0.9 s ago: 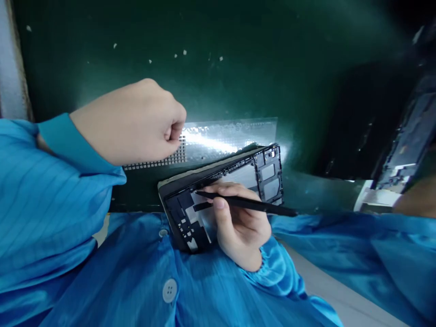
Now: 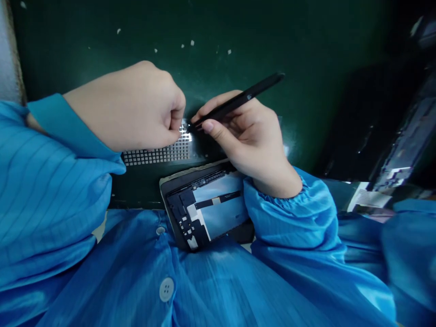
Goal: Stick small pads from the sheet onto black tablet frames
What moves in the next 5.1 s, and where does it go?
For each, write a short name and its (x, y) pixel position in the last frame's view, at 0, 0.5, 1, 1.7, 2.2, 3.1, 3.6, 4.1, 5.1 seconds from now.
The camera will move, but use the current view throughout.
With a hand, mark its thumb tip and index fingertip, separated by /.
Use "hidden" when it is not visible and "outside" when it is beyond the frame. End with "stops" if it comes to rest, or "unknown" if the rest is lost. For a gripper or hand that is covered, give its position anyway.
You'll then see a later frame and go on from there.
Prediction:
black tweezers: (236, 102) (280, 184) (255, 208) (233, 110) (309, 179) (232, 113) (325, 172) (372, 230) hidden
clear sheet of small pads: (191, 142) (201, 142) (202, 142) (192, 145) (195, 140) (194, 144) (196, 141) (224, 135) (175, 130)
left hand: (176, 129)/(167, 132) (179, 132)/(163, 133) (178, 131)/(158, 130) (178, 131)/(164, 134) (173, 132)/(151, 119) (196, 129)/(157, 122) (175, 132)/(148, 118) (221, 153)/(182, 147) (191, 153)/(185, 138)
right hand: (198, 126)/(198, 119) (241, 177)/(245, 170) (216, 193)/(222, 182) (191, 134)/(196, 126) (267, 171)/(272, 164) (195, 137)/(201, 125) (284, 164)/(284, 160) (300, 203)/(294, 206) unknown

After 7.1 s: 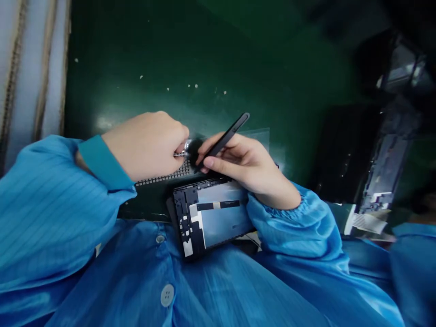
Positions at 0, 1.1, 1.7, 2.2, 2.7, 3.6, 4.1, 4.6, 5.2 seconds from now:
black tweezers: (223, 141) (252, 204) (235, 146) (268, 156) (264, 206) (276, 143) (313, 188) (227, 145) (312, 154)
clear sheet of small pads: (194, 158) (205, 156) (198, 161) (204, 156) (205, 156) (203, 156) (200, 158) (197, 160) (202, 157)
left hand: (174, 155)/(172, 158) (184, 148)/(172, 151) (186, 152)/(172, 154) (184, 152)/(176, 157) (194, 150)/(174, 157) (188, 149)/(173, 154) unknown
right hand: (200, 161)/(201, 151) (216, 197)/(223, 190) (203, 160)/(202, 156) (221, 168)/(223, 163) (226, 194)/(232, 185) (241, 158)/(240, 157) (268, 178)/(274, 174) (202, 162)/(199, 159) (265, 158)/(269, 156)

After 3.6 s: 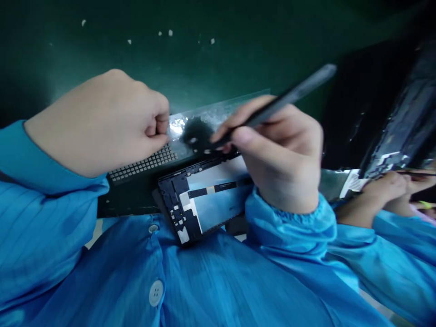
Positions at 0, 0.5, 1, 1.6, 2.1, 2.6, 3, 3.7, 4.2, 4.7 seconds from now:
black tweezers: (272, 107) (316, 161) (210, 119) (320, 118) (319, 158) (215, 128) (323, 125) (310, 222) (246, 240) hidden
clear sheet of small pads: (187, 136) (185, 139) (182, 143) (187, 137) (186, 138) (185, 138) (190, 134) (178, 132) stops
black tablet frame: (215, 193) (215, 193) (215, 193) (215, 193) (215, 193) (215, 193) (215, 193) (231, 198) (245, 202) hidden
right hand: (226, 135)/(226, 133) (262, 155)/(269, 149) (180, 145)/(177, 142) (257, 130)/(263, 128) (272, 150)/(276, 145) (182, 154)/(178, 149) (275, 145)/(272, 140) (276, 209)/(285, 208) (238, 234)/(241, 227) unknown

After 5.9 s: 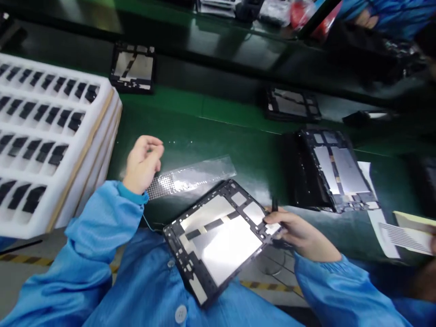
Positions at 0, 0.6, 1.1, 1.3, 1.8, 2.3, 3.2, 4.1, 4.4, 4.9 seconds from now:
black tweezers: hidden (195, 150) (187, 153) (189, 153) (218, 206) (206, 164) (221, 197) (192, 158) (195, 156) (253, 187)
left hand: (161, 144)/(159, 145) (168, 179)/(168, 180) (171, 174)/(169, 176) (172, 172)/(170, 176) (178, 174)/(170, 180) stops

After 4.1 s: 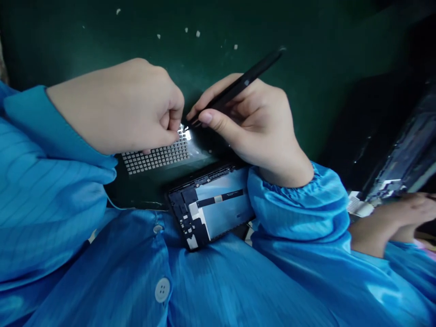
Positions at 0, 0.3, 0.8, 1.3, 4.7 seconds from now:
black tweezers: (235, 89) (250, 84) (329, 178) (317, 119) (336, 252)
clear sheet of small pads: (198, 139) (200, 141) (202, 138) (204, 135) (220, 127)
black tablet frame: (218, 202) (218, 202) (218, 202) (218, 202) (229, 191)
right hand: (190, 125)/(195, 116) (214, 117)/(215, 112) (291, 163)/(287, 161) (256, 137)/(250, 133) (295, 231)/(288, 233)

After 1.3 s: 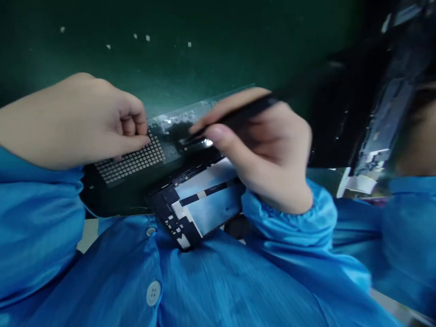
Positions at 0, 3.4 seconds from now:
black tweezers: (252, 109) (323, 233)
clear sheet of small pads: (174, 136) (186, 127)
black tablet frame: (203, 194) (212, 186)
left hand: (140, 144)/(134, 138) (192, 214)/(186, 166)
right hand: (206, 134)/(202, 131) (282, 218)/(275, 220)

